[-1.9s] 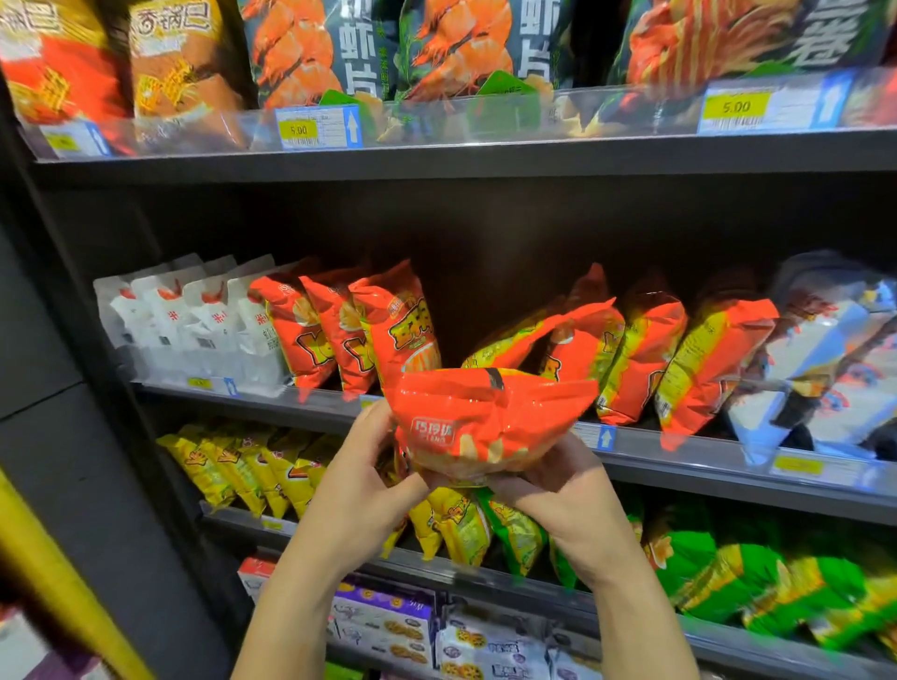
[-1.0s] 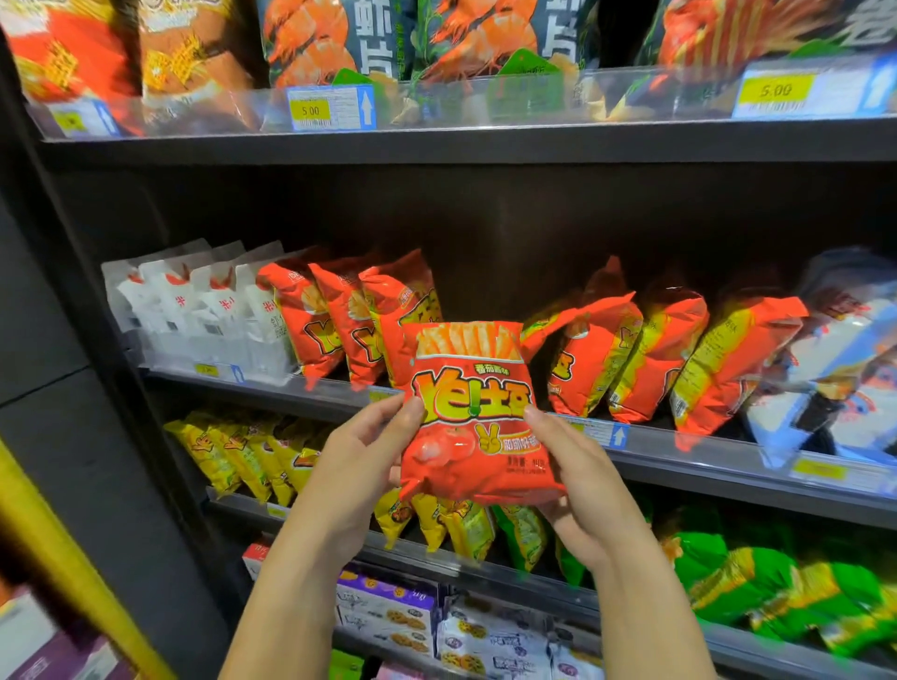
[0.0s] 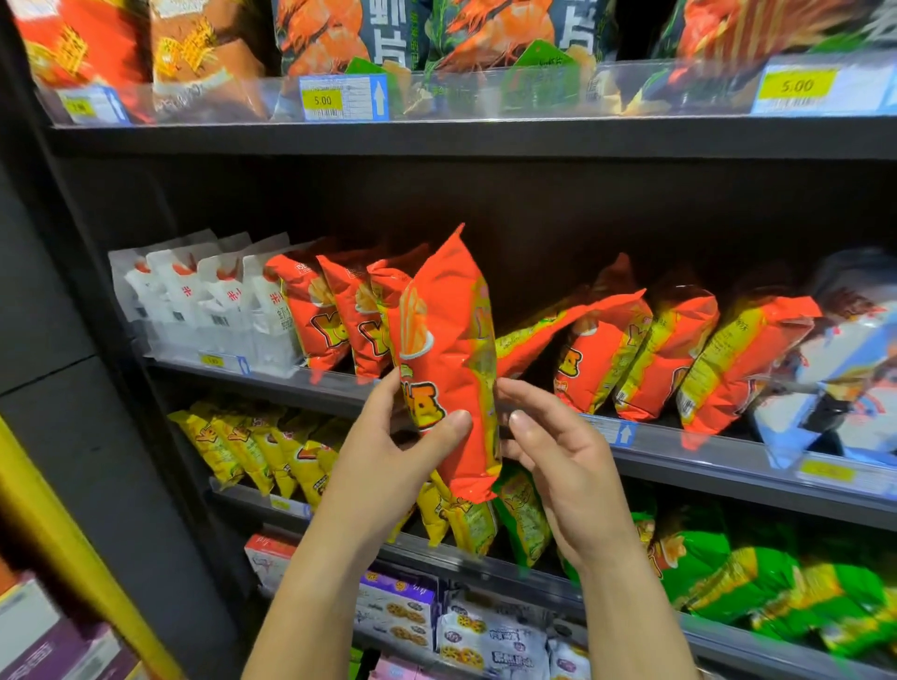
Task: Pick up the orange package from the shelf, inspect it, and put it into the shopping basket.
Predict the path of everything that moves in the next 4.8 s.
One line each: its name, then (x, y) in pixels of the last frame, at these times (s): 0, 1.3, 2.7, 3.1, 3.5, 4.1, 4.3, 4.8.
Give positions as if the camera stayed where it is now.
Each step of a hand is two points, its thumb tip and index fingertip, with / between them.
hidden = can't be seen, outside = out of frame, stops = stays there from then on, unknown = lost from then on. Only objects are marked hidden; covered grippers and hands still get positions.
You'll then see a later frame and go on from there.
orange potato-stick snack bag: (448, 365) (407, 324) (458, 288) (466, 312) (462, 312) (466, 320) stops
flat orange potato-stick snack bag: (540, 336) (540, 336) (549, 286) (562, 296) (569, 312) (535, 386) (513, 384) (572, 410)
left hand: (475, 413)/(432, 360) (429, 354)/(383, 319) (486, 318)/(421, 300) (491, 347)/(430, 327) (477, 336)/(407, 318) (515, 391)/(510, 364) (508, 390)/(493, 361) (528, 402)/(545, 388)
right hand: (510, 410)/(501, 382) (512, 369)/(541, 354) (550, 310)/(557, 322) (558, 319)/(571, 339) (583, 321)/(579, 321) (592, 373)/(579, 351) (581, 378)/(596, 357) (551, 416)/(560, 391)

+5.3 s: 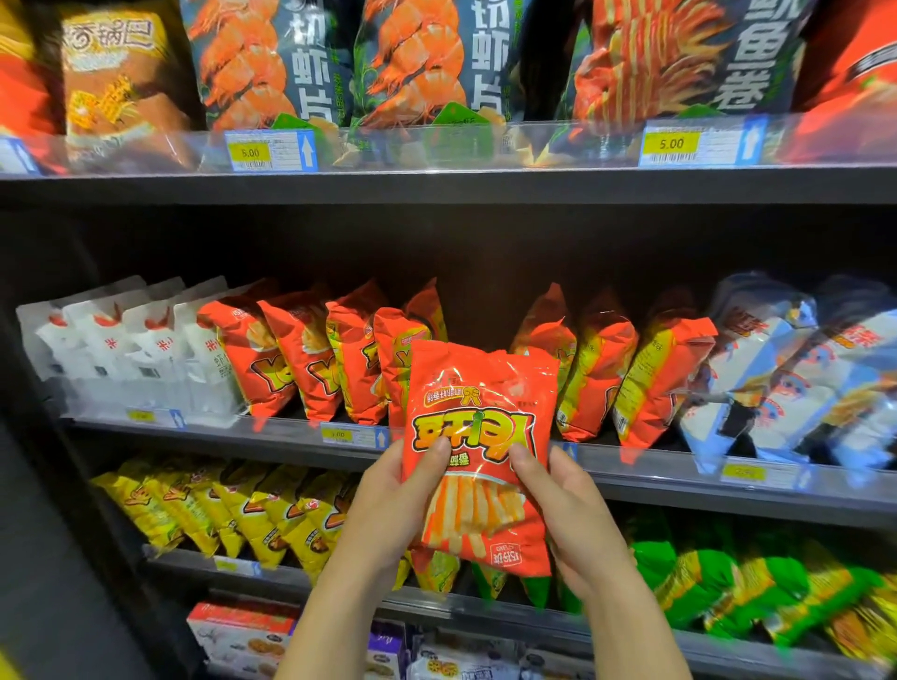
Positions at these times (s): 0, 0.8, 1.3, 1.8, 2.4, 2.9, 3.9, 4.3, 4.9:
flat orange potato-stick snack bag: (479, 456) (502, 454) (648, 607) outside outside outside outside outside outside
left hand: (447, 440)/(457, 435) (477, 463)/(463, 424) (601, 604)/(606, 561) outside outside outside outside outside outside
right hand: (505, 441)/(497, 435) (535, 460)/(532, 440) (700, 644)/(704, 616) outside outside outside outside outside outside

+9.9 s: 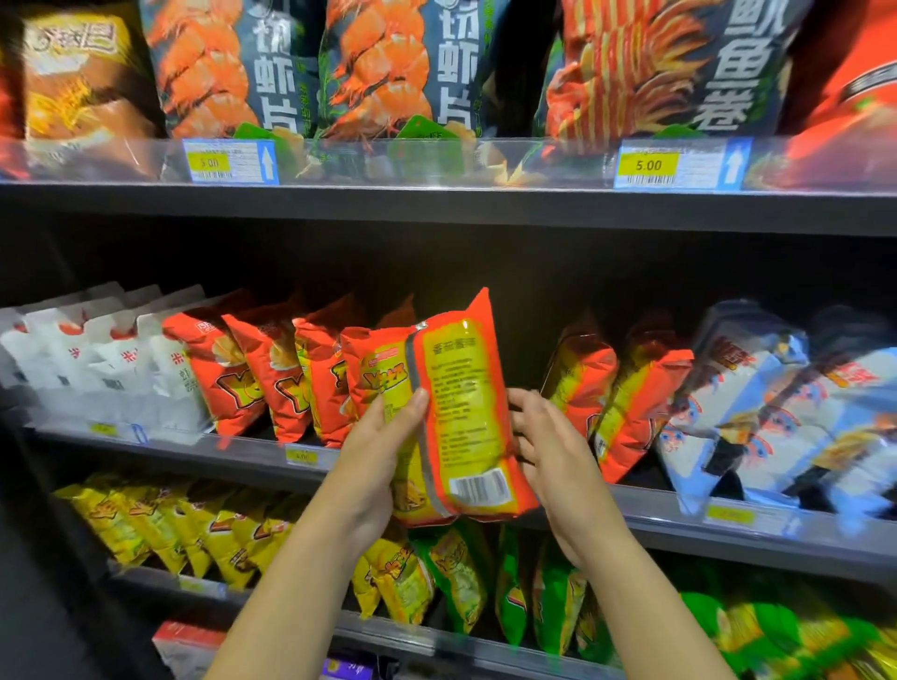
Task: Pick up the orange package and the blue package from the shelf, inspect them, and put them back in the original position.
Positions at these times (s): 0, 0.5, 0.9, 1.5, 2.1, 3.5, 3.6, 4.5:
orange potato-stick snack bag: (458, 414) (453, 413) (489, 416) (484, 425) (498, 417) (477, 394) (484, 398) (462, 362)
left hand: (429, 391)/(435, 382) (424, 394)/(443, 397) (468, 468)/(433, 380) (456, 408)/(448, 390) (403, 370)/(421, 390) (460, 449)/(440, 383) (451, 454)/(443, 386) (452, 372)/(435, 351)
right hand: (522, 398)/(497, 389) (534, 390)/(502, 382) (495, 461)/(509, 406) (506, 420)/(504, 393) (517, 377)/(492, 387) (496, 435)/(510, 387) (494, 450)/(504, 397) (512, 398)/(530, 361)

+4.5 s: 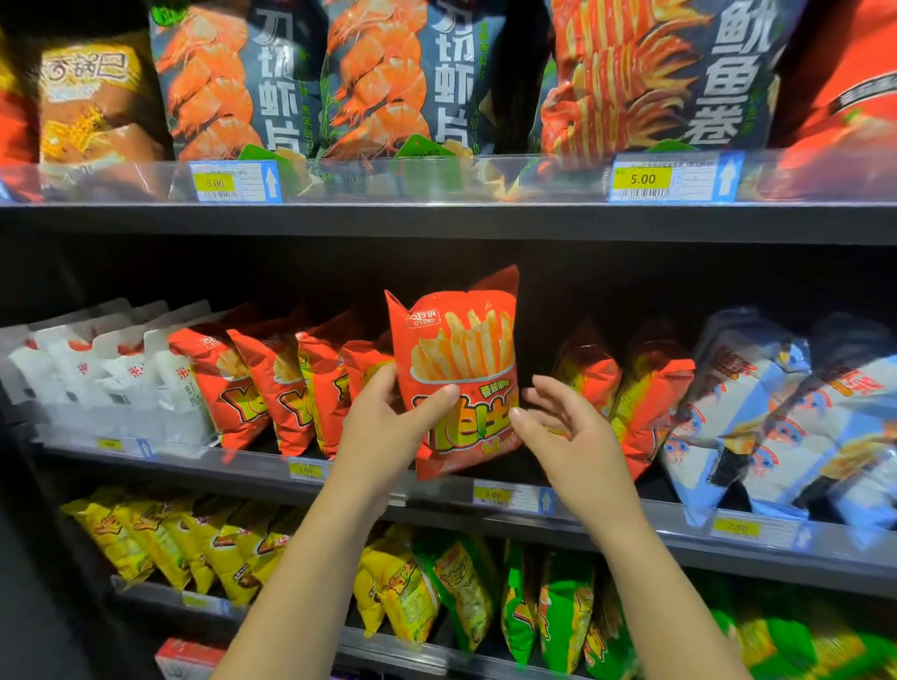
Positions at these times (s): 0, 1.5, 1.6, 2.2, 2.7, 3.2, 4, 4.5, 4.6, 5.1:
orange potato-stick snack bag: (589, 374) (555, 385) (547, 383) (478, 401) (497, 415) (474, 428) (514, 439) (513, 453) (515, 456) (542, 430)
left hand: (453, 385)/(436, 363) (485, 402)/(433, 366) (531, 419)/(482, 366) (490, 427)/(460, 384) (449, 393)/(459, 385) (451, 409)/(453, 399) (491, 493)/(475, 426) (472, 411)/(462, 404) (466, 397)/(476, 411) (476, 394)/(452, 365)
right hand: (513, 410)/(531, 373) (580, 364)/(579, 348) (575, 356)/(575, 339) (545, 383)/(559, 342) (538, 410)/(515, 406) (541, 411)/(510, 402) (520, 483)/(525, 432) (534, 416)/(514, 414) (532, 400)/(507, 417) (535, 390)/(541, 382)

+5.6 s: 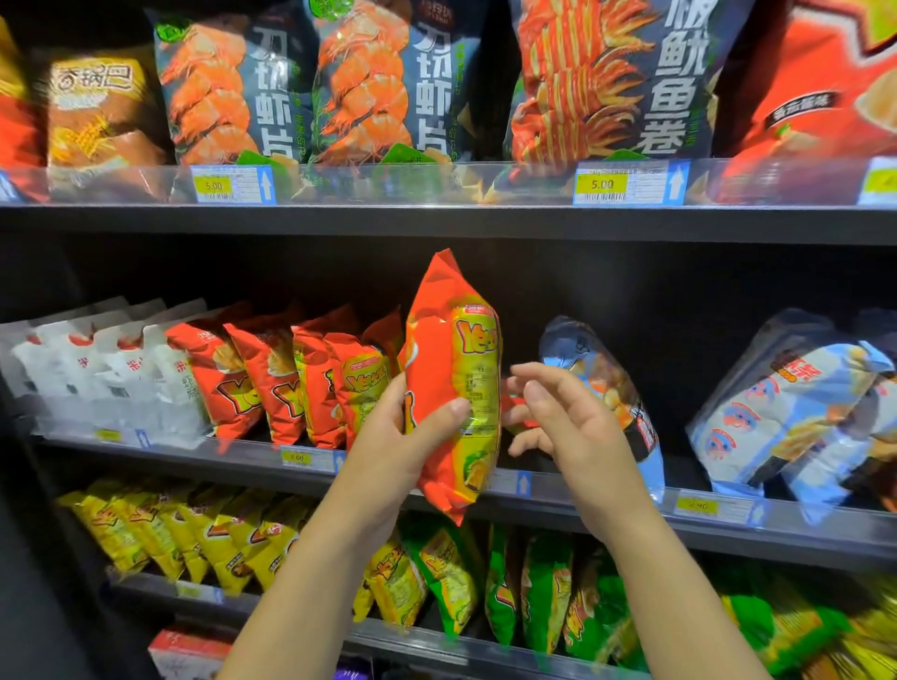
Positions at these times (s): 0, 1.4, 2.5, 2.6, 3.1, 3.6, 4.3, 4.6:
orange potato-stick snack bag: (453, 386) (403, 393) (496, 384) (506, 379) (504, 367) (498, 372) hidden hidden
orange potato-stick snack bag: (516, 418) (523, 410) (575, 371) (588, 372) (596, 381) (590, 369) (505, 440) (465, 449)
light blue snack bag: (605, 397) (605, 397) (663, 382) (671, 376) (676, 365) stops
left hand: (476, 404)/(456, 369) (421, 394)/(377, 360) (520, 392)/(471, 357) (530, 387)/(481, 355) (524, 396)/(470, 370) (525, 392)/(455, 350) (490, 417)/(485, 392) (462, 427)/(455, 400)
right hand: (528, 388)/(512, 373) (471, 421)/(495, 360) (568, 371)/(585, 347) (586, 364)/(605, 343) (599, 362)/(630, 332) (593, 352)/(621, 319) (555, 385)/(544, 366) (512, 414)/(505, 393)

